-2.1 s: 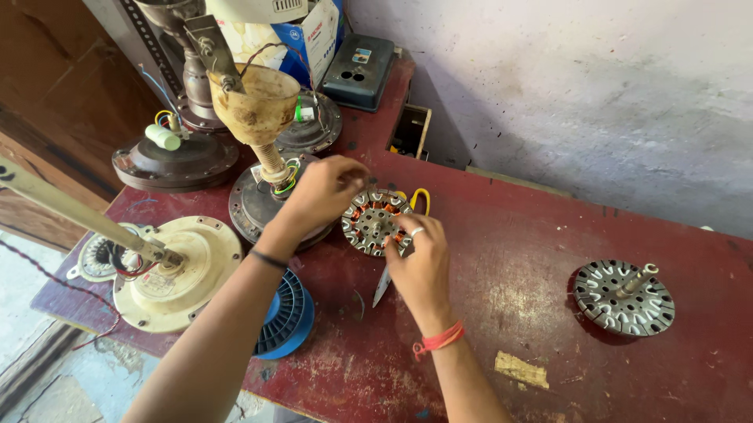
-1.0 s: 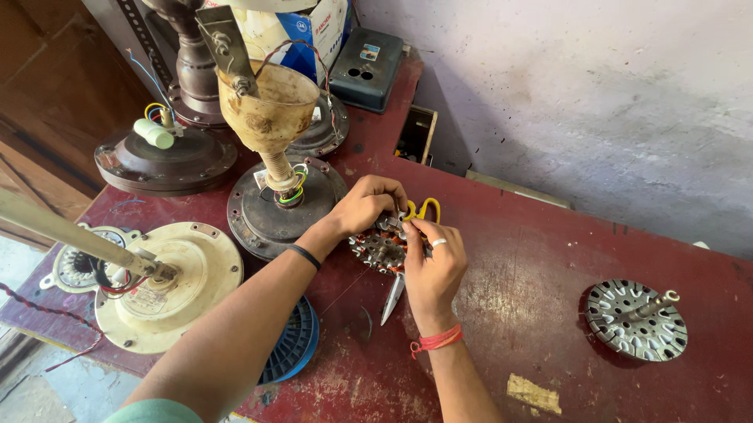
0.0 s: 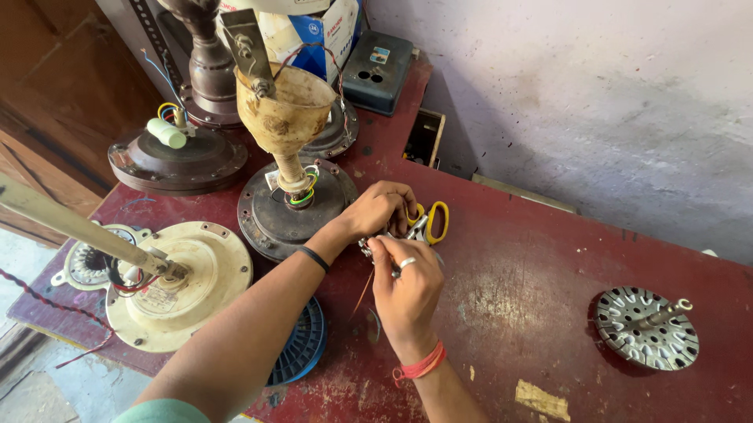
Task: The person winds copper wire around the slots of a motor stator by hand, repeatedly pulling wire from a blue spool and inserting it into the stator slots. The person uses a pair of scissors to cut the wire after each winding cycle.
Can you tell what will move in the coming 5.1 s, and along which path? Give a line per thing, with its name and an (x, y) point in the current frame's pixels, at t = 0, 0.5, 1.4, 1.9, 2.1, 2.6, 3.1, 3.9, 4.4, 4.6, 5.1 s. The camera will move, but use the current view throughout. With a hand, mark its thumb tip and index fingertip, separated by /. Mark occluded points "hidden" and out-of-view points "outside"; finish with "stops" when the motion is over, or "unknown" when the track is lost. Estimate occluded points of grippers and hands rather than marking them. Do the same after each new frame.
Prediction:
thin copper wire: (364, 290) (369, 290) (369, 286) (374, 293) hidden hidden hidden hidden (383, 284) (381, 289) (376, 303)
left hand: (397, 205)/(409, 216) (404, 214)/(411, 219) (403, 219)/(413, 228) (415, 214)/(415, 220) (410, 221)/(420, 215) (411, 222)/(419, 219) (411, 224)/(417, 218) (409, 223)/(411, 217) (410, 223)/(411, 216) (410, 224)/(411, 216) (406, 219)/(412, 214)
right hand: (374, 240)/(381, 236) (398, 238)/(402, 233) (390, 240)/(387, 233) (365, 319)/(361, 315) (342, 390)/(337, 382) (404, 249)/(406, 251) (365, 347)/(365, 348) (395, 249)/(396, 259) (379, 293)/(378, 300) (338, 383)/(339, 388) (405, 236)/(405, 239)

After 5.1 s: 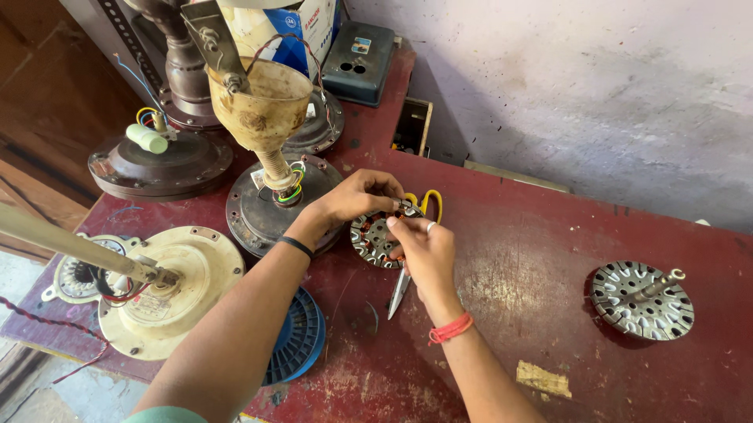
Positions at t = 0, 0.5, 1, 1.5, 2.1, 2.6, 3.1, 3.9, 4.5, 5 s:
thin copper wire: (369, 292) (366, 305) hidden hidden (359, 300) (371, 280) (366, 285) (382, 241) (383, 217) (352, 326)
left hand: (394, 207)/(400, 202) (395, 210)/(397, 202) (390, 194)/(378, 197) (375, 232)/(379, 234) (365, 266)/(367, 271) (371, 263)/(375, 264) (363, 257)/(366, 260) (376, 266)/(366, 269) (370, 255)/(378, 253) (362, 222)/(374, 233)
right hand: (393, 224)/(394, 227) (337, 353)/(336, 357) (302, 397)/(310, 399) (311, 379)/(310, 373) (385, 248)/(381, 246) (372, 287)/(371, 297) (362, 318)/(359, 315) (393, 219)/(391, 222) (377, 180)/(373, 182) (363, 263)/(360, 261)

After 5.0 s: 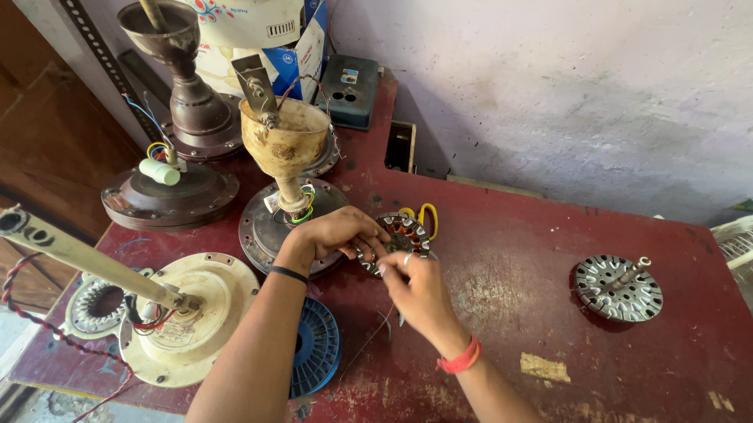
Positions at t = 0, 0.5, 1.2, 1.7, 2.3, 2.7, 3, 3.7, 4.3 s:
thin copper wire: (379, 325) (382, 289) (387, 306) (381, 304) (379, 323) (384, 312) (383, 316) (381, 297) (374, 285)
left hand: (376, 233)/(386, 242) (387, 254)/(387, 256) (389, 254)/(388, 261) (383, 292)/(383, 293) (372, 290)/(381, 292) (378, 265)/(384, 276) (405, 251)/(404, 266) (408, 269)/(412, 278) (398, 257)/(402, 265)
right hand: (384, 268)/(379, 267) (383, 303)/(377, 303) (384, 346)/(382, 344) (395, 237)/(392, 234) (380, 368)/(377, 366) (373, 386)/(372, 390) (380, 375)/(375, 378) (415, 214)/(413, 217) (395, 183)/(397, 190)

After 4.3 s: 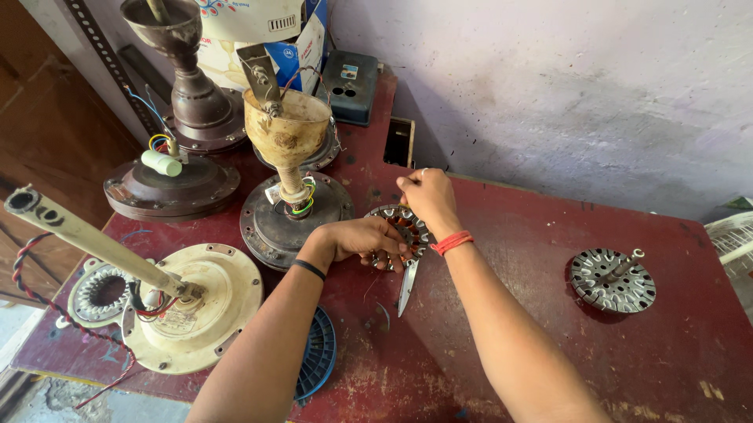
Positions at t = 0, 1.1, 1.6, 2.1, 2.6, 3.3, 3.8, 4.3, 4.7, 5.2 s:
thin copper wire: (376, 280) (341, 271) (353, 283) (354, 287) (378, 300) (391, 275) (397, 277) (410, 243) (408, 217) (387, 292)
left hand: (402, 252)/(405, 260) (382, 226)/(395, 239) (378, 231)/(390, 243) (379, 232)/(387, 245) (394, 238)/(394, 248) (381, 271)/(390, 273) (394, 268)/(395, 272) (404, 260)/(397, 269) (399, 252)/(401, 261) (388, 249)/(398, 257)
right hand: (400, 179)/(402, 187) (396, 226)/(395, 225) (384, 218)/(384, 219) (382, 227)/(380, 231) (374, 342)/(372, 345) (399, 279)/(394, 281) (402, 283)/(400, 298) (420, 214)/(419, 219) (410, 187)/(409, 191) (392, 237)/(390, 243)

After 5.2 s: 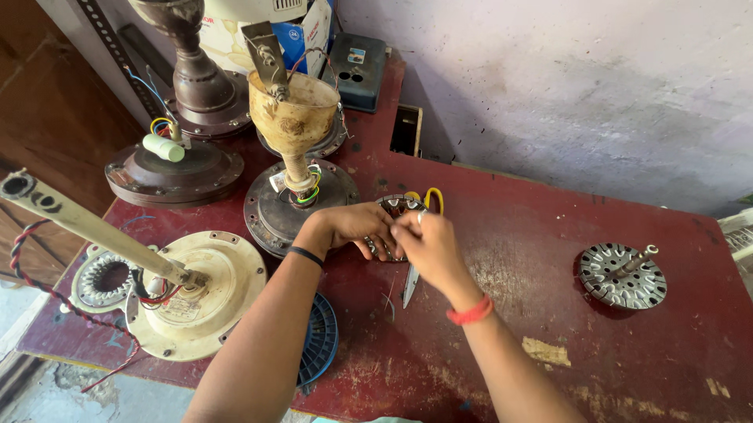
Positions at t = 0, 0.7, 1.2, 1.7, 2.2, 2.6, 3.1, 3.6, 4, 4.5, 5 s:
thin copper wire: (389, 282) (386, 240) (394, 263) (394, 269) (402, 251) (395, 253) (387, 281) (376, 306) (403, 250) (389, 296) (402, 252)
left hand: (391, 239)/(401, 246) (387, 221)/(401, 232) (389, 208)/(403, 227) (382, 195)/(389, 210) (396, 254)/(401, 265) (396, 273)/(401, 283) (394, 223)/(396, 230) (400, 226)/(398, 232) (396, 264)/(395, 266) (397, 233)/(397, 242) (399, 257)/(398, 259)
right hand: (395, 227)/(393, 232) (392, 229)/(386, 213) (398, 248)/(392, 233) (401, 252)/(396, 247) (419, 224)/(414, 232) (404, 214)/(400, 212) (387, 320)/(382, 313) (360, 362)/(356, 352) (414, 224)/(410, 222) (386, 353)/(383, 349) (409, 233)/(408, 238)

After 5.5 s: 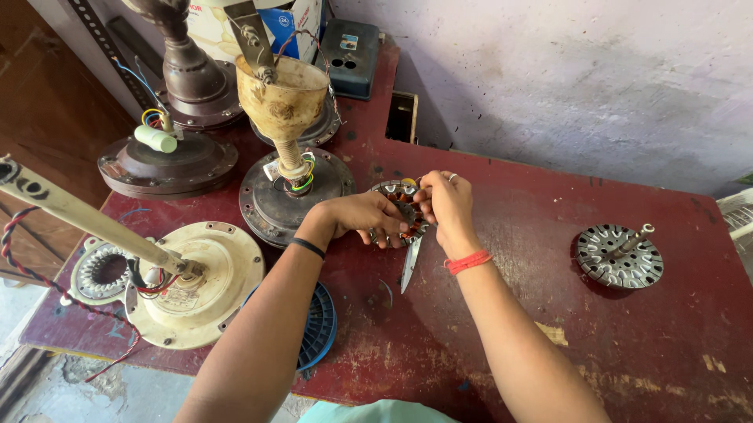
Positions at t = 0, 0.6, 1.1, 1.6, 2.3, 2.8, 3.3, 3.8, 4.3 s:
thin copper wire: (414, 211) (403, 211) (389, 250) (377, 309) (392, 301) (379, 297) (390, 263) stops
left hand: (406, 231)/(399, 240) (392, 247)/(404, 232) (387, 214)/(397, 217) (396, 219)/(398, 222) (388, 274)/(393, 276) (382, 283)/(388, 285) (377, 281)/(383, 281) (382, 228)/(389, 232) (329, 337)/(312, 280)
right hand: (427, 178)/(425, 184) (397, 169)/(391, 174) (389, 262)/(385, 263) (368, 392)/(369, 390) (398, 331)/(395, 333) (409, 305)/(404, 306) (402, 248)/(397, 246) (430, 319)/(433, 304) (346, 408)/(349, 385)

